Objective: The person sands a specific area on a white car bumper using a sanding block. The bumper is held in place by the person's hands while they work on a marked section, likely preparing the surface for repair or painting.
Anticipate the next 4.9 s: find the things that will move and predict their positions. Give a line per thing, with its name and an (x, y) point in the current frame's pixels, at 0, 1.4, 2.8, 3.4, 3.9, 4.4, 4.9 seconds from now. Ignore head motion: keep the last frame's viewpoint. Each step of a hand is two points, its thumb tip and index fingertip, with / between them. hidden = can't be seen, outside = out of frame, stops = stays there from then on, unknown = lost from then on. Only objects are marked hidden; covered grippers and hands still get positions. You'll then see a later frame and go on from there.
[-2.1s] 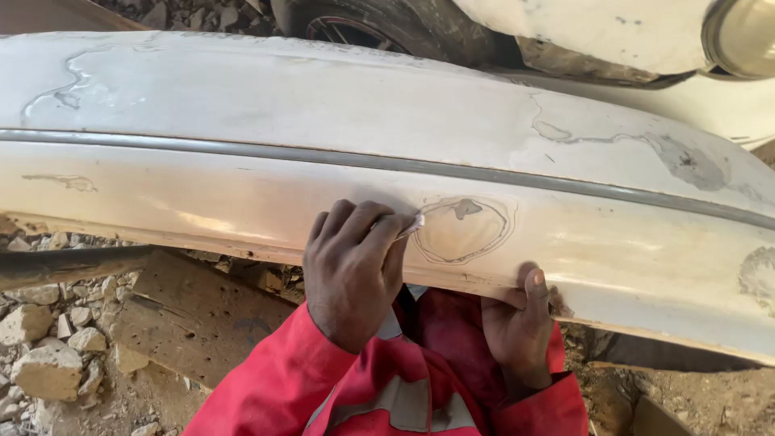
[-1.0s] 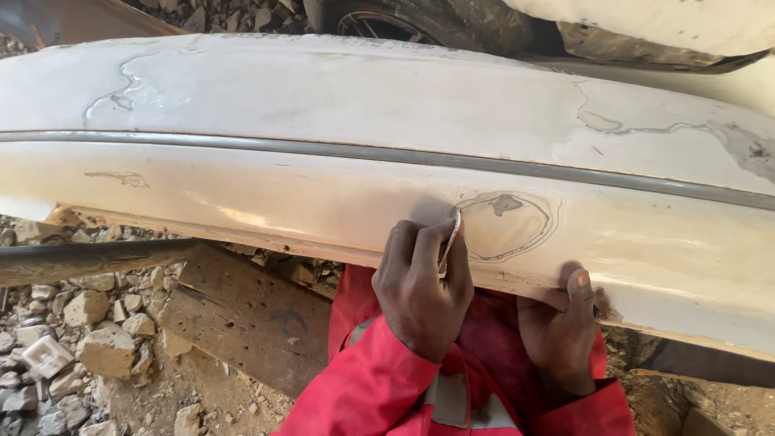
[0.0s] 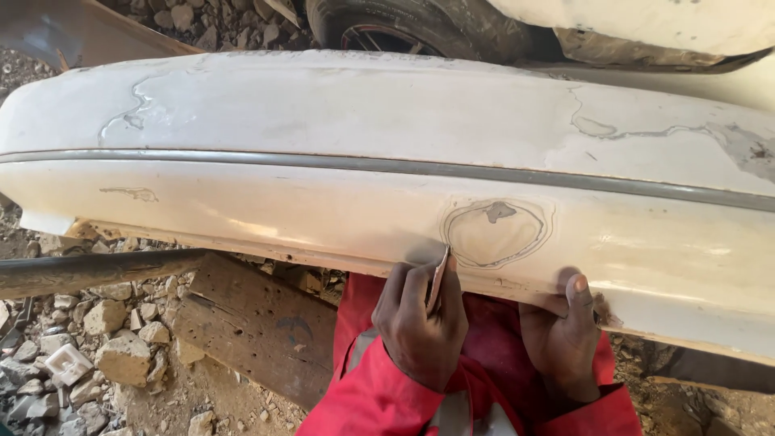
folded piece of sandpaper: (438, 277) (435, 256) (430, 264) (460, 224) (456, 223) (445, 220) (465, 214)
left hand: (446, 258)/(446, 274) (442, 233)/(440, 256) (435, 246)/(434, 258) (457, 217)/(461, 216) (451, 219)/(455, 218) (438, 217)/(442, 214) (468, 209)/(468, 207)

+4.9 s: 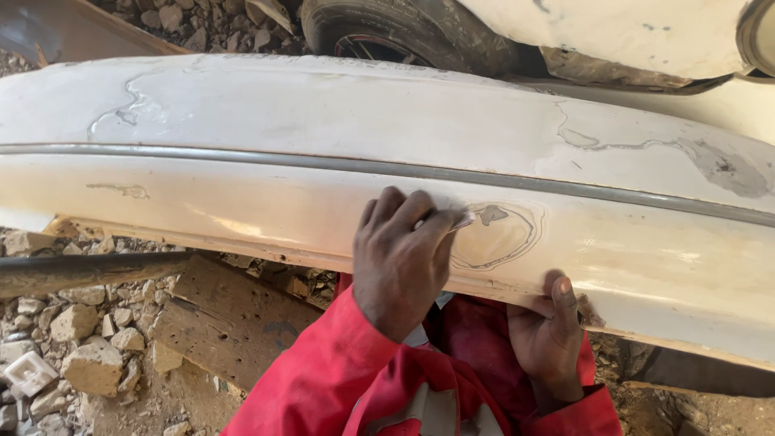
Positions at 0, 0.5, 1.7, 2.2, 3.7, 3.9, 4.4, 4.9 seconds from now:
folded piece of sandpaper: (460, 220) (473, 215) (477, 215) (488, 212) (435, 227) (458, 222) (430, 252) (428, 262)
left hand: (463, 216)/(463, 214) (471, 210)/(472, 207) (468, 209)/(476, 207) (478, 203)/(478, 213) (438, 222)/(432, 224) (454, 220)/(453, 218) (436, 240)/(437, 244) (438, 244)/(435, 258)

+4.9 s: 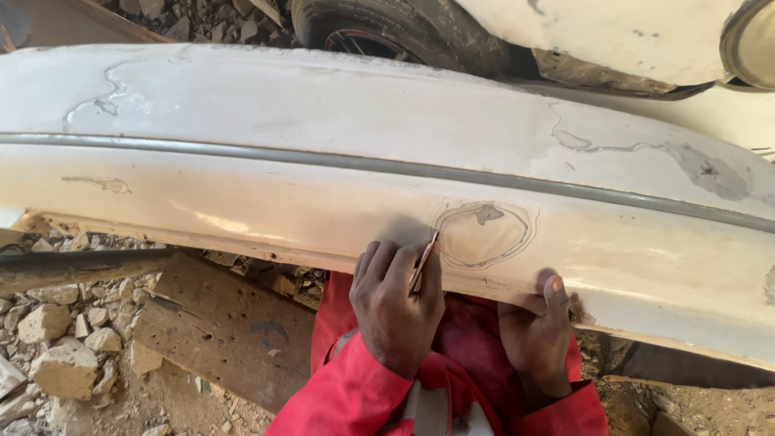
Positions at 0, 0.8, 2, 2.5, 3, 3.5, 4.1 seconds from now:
folded piece of sandpaper: (424, 260) (426, 278) (419, 279) (420, 263) (421, 262) (419, 281) (418, 275)
left hand: (433, 242)/(430, 256) (434, 256)/(433, 275) (425, 257)/(420, 284) (424, 246)/(419, 271) (425, 243)/(421, 264) (423, 260)/(421, 284) (426, 254)/(417, 287)

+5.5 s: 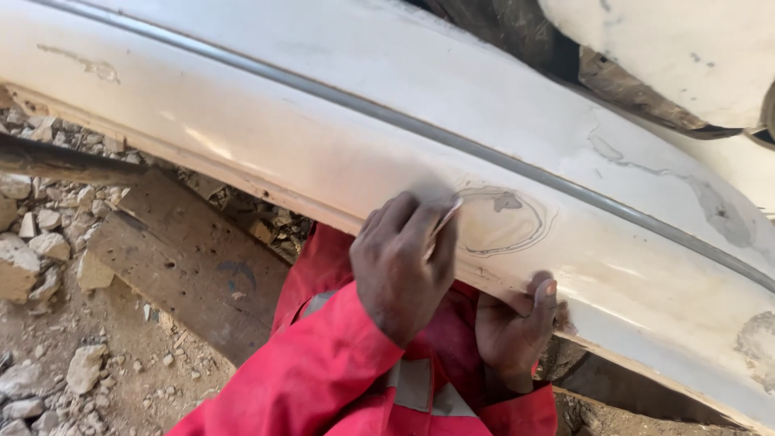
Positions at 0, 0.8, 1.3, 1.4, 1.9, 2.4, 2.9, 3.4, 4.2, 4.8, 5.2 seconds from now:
folded piece of sandpaper: (444, 223) (451, 206) (465, 199) (485, 198) (505, 195) (397, 159) (268, 190) (274, 197) (281, 286) (292, 133) (269, 230)
left hand: (454, 206)/(455, 211) (454, 201)/(445, 207) (462, 193)/(457, 196) (472, 192)/(479, 191) (506, 187)/(488, 200) (432, 143)/(425, 133) (301, 181)/(300, 170) (314, 192)/(307, 183) (332, 269)/(326, 250) (321, 132)/(317, 111) (277, 230)/(287, 203)
right hand: (550, 283)/(537, 294) (551, 282)/(536, 298) (550, 283)/(534, 296) (550, 285)/(536, 286) (552, 285)/(539, 279) (553, 285)/(532, 289) (516, 328)/(480, 313) (526, 289)/(590, 255) (296, 297)/(297, 295) (404, 336)/(412, 317) (432, 212)/(507, 179)

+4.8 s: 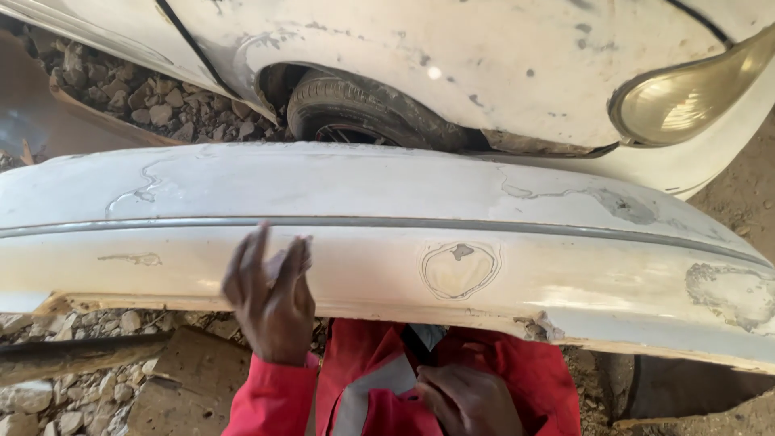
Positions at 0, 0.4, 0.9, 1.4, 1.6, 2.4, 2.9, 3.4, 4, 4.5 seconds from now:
folded piece of sandpaper: (288, 259) (288, 332) (289, 333) (322, 313) (440, 333) (458, 310) (450, 308) (450, 306) (435, 306) (437, 310)
left hand: (307, 252)/(301, 240) (294, 331)/(296, 308) (303, 324)/(299, 312) (334, 303)/(331, 286) (437, 344)/(420, 310) (401, 294)/(384, 331) (399, 297)/(404, 293) (400, 294)/(401, 298) stops
right hand: (418, 388)/(420, 370) (403, 280)/(439, 239) (345, 341)/(336, 308) (441, 354)/(430, 343) (429, 361)/(434, 312) (460, 305)/(448, 296) (443, 298)/(438, 289) (446, 295)/(437, 292) (435, 289)/(422, 289) (433, 296)/(424, 295)

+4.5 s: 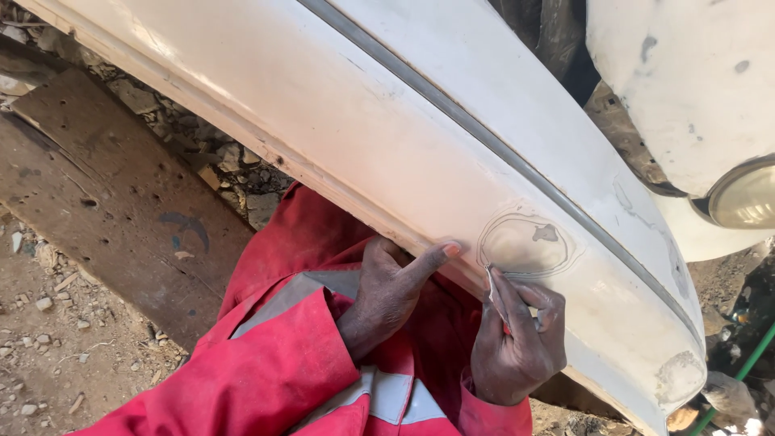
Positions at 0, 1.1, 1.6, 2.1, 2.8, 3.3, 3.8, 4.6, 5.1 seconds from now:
folded piece of sandpaper: (496, 294) (499, 294) (496, 296) (494, 284) (493, 285) (494, 276) (493, 279) (494, 279) (494, 290)
left hand: (455, 246)/(447, 243) (455, 248)/(453, 241) (456, 248)/(452, 240) (458, 248)/(455, 235) (463, 247)/(460, 238) (464, 248)/(462, 239) (461, 251)/(460, 243) (462, 251)/(460, 246) (463, 251)/(463, 241)
right hand: (496, 272)/(496, 271) (498, 270)/(501, 268) (495, 274)/(500, 271) (500, 260)/(499, 257) (491, 264)/(500, 261) (496, 255)/(503, 249) (492, 258)/(504, 254) (492, 259)/(504, 253) (492, 268)/(506, 263)

